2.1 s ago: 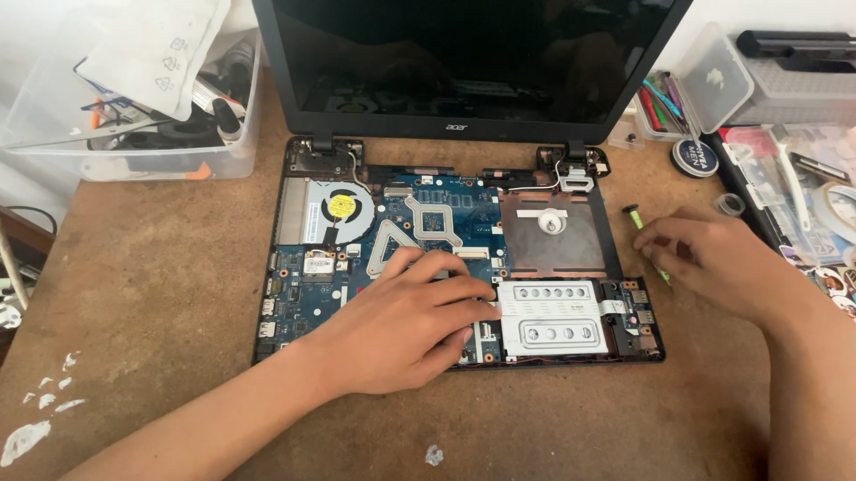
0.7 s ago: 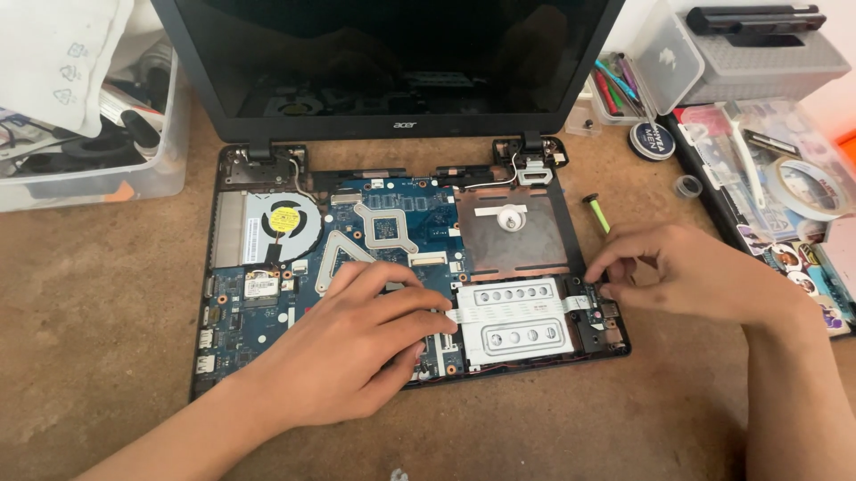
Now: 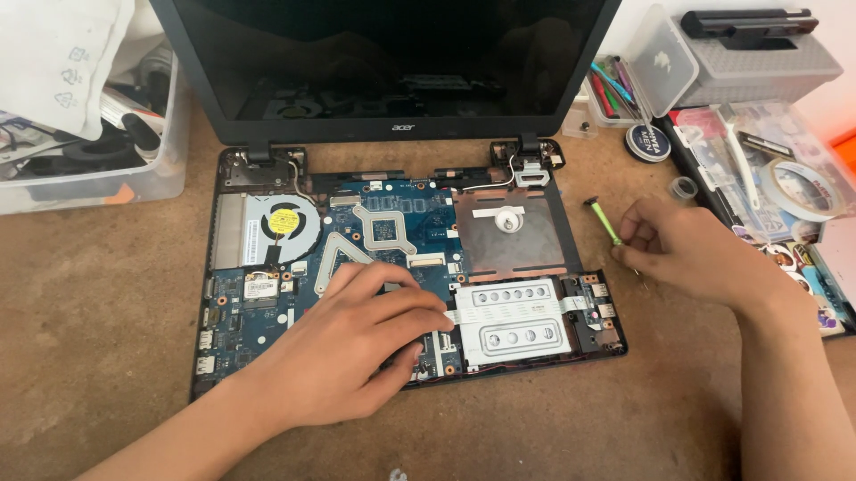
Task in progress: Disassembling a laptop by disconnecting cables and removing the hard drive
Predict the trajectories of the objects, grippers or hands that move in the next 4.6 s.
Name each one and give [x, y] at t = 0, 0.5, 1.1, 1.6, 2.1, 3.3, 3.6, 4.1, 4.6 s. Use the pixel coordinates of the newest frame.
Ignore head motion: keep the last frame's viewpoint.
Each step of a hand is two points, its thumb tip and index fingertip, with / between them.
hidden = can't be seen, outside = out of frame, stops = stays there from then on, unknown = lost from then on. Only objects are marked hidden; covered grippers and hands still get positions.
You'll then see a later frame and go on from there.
green screwdriver: [613, 235] [631, 221] [682, 286] [670, 296] [671, 299] [675, 307] [672, 307] [674, 305] [664, 300]
right hand: [626, 253]/[623, 246] [647, 266]/[619, 177] [654, 309]/[723, 246] [637, 314]/[697, 260] [635, 315]/[696, 266] [634, 314]/[711, 271] [634, 318]/[705, 275] [644, 315]/[709, 272] [639, 317]/[694, 268]

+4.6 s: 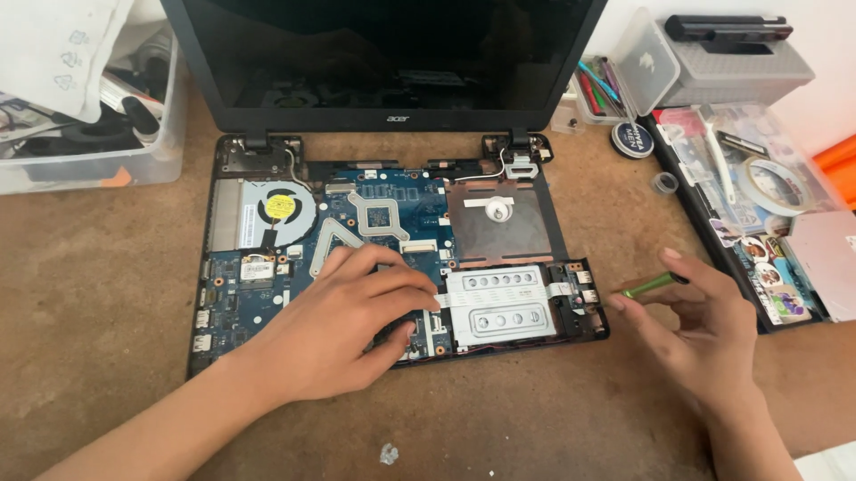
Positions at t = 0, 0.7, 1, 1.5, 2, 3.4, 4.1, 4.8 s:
right hand: [622, 304]/[673, 256] [623, 318]/[666, 269] [624, 310]/[667, 269] [618, 308]/[663, 268] [614, 305]/[662, 276] [616, 294]/[685, 257] [637, 292]/[683, 255] [645, 290]/[680, 246]

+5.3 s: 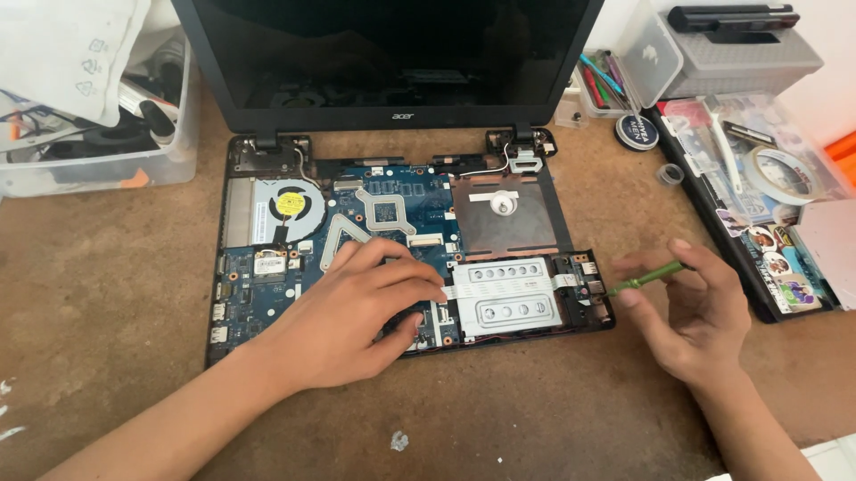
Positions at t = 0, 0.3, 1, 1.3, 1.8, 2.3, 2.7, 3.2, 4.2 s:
green screwdriver: [646, 278] [645, 275] [572, 170] [554, 148] [550, 161] [559, 163] [616, 200] [586, 201] [586, 201]
right hand: [627, 293]/[675, 248] [637, 290]/[678, 241] [578, 164]/[575, 143] [531, 170]/[545, 128] [516, 197]/[544, 137] [512, 200]/[550, 136] [590, 219]/[600, 230] [598, 311]/[575, 254] [604, 309]/[572, 275]

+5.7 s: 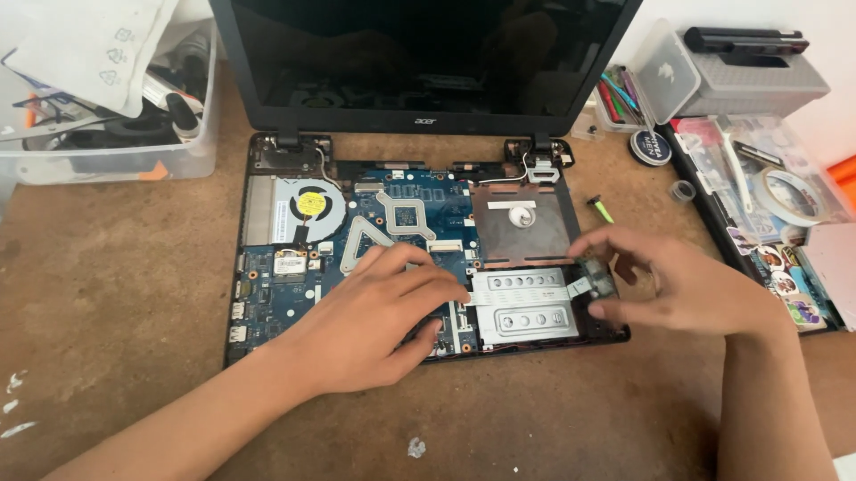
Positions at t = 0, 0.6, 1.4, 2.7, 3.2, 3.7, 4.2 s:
left hand: [438, 325]/[464, 297] [453, 346]/[471, 316] [463, 361]/[472, 320] [455, 362]/[473, 333] [454, 361]/[478, 333] [457, 366]/[477, 322] [455, 362]/[464, 324]
right hand: [591, 313]/[567, 263] [580, 292]/[575, 288] [570, 305]/[577, 299] [585, 326]/[583, 299] [588, 308]/[583, 292] [589, 297]/[583, 287] [585, 294]/[580, 285]

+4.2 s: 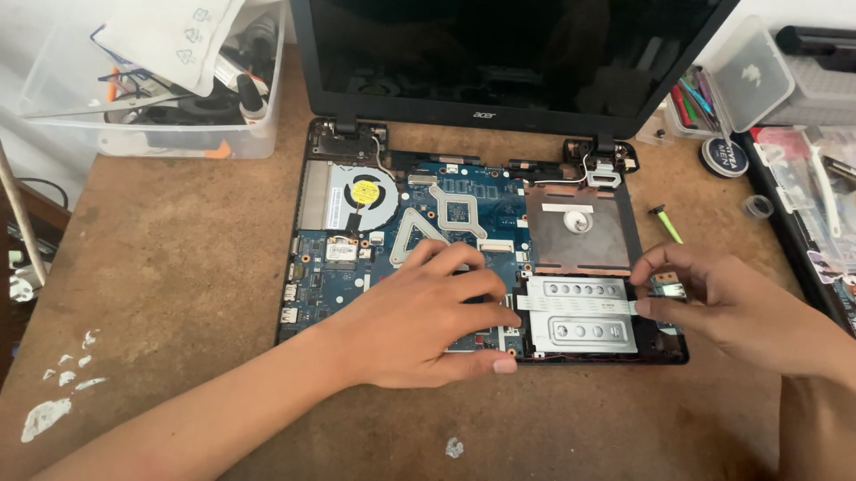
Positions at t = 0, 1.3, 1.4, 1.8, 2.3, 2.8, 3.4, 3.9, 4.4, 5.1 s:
white flat ribbon cable: [579, 306] [549, 302] [549, 302] [549, 302] [549, 302] [549, 302] [552, 301] [571, 302] [585, 294] [587, 305]
hard drive in silver caddy: [580, 315] [580, 315] [580, 315] [569, 313] [569, 312] [561, 312] [577, 313] stops
left hand: [507, 368]/[513, 328] [507, 362]/[505, 326] [504, 361]/[506, 326] [502, 371]/[506, 336] [486, 372]/[519, 360] [488, 371]/[525, 356] [489, 370]/[524, 354] [491, 370]/[525, 357] [488, 370]/[523, 336] [486, 370]/[521, 331]
right hand: [639, 308]/[634, 298] [518, 341]/[527, 287] [519, 349]/[526, 287] [545, 333]/[526, 293] [550, 357]/[525, 291] [541, 349]/[528, 288] [524, 315]/[521, 293] [537, 316]/[536, 293] [557, 315]/[550, 290] [648, 337]/[624, 278]

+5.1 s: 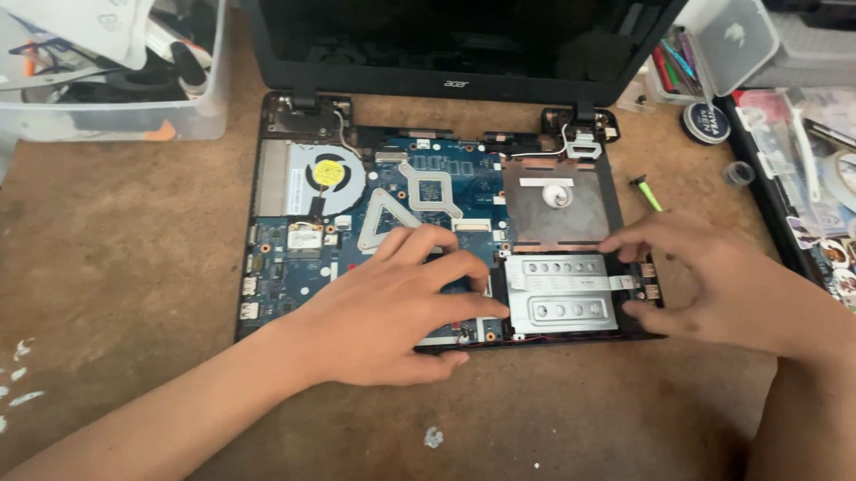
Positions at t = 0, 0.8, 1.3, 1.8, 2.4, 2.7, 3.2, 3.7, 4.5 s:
left hand: [464, 359]/[500, 317] [455, 360]/[504, 316] [462, 367]/[502, 304] [459, 361]/[503, 319] [458, 361]/[507, 323] [459, 362]/[508, 324] [460, 365]/[507, 324] [462, 365]/[509, 322] [485, 284]/[503, 242]
right hand: [631, 314]/[606, 255] [615, 360]/[612, 319] [602, 369]/[611, 323] [601, 362]/[616, 320] [608, 366]/[609, 320] [611, 352]/[609, 318] [524, 358]/[501, 256] [515, 353]/[507, 248] [514, 354]/[506, 253]

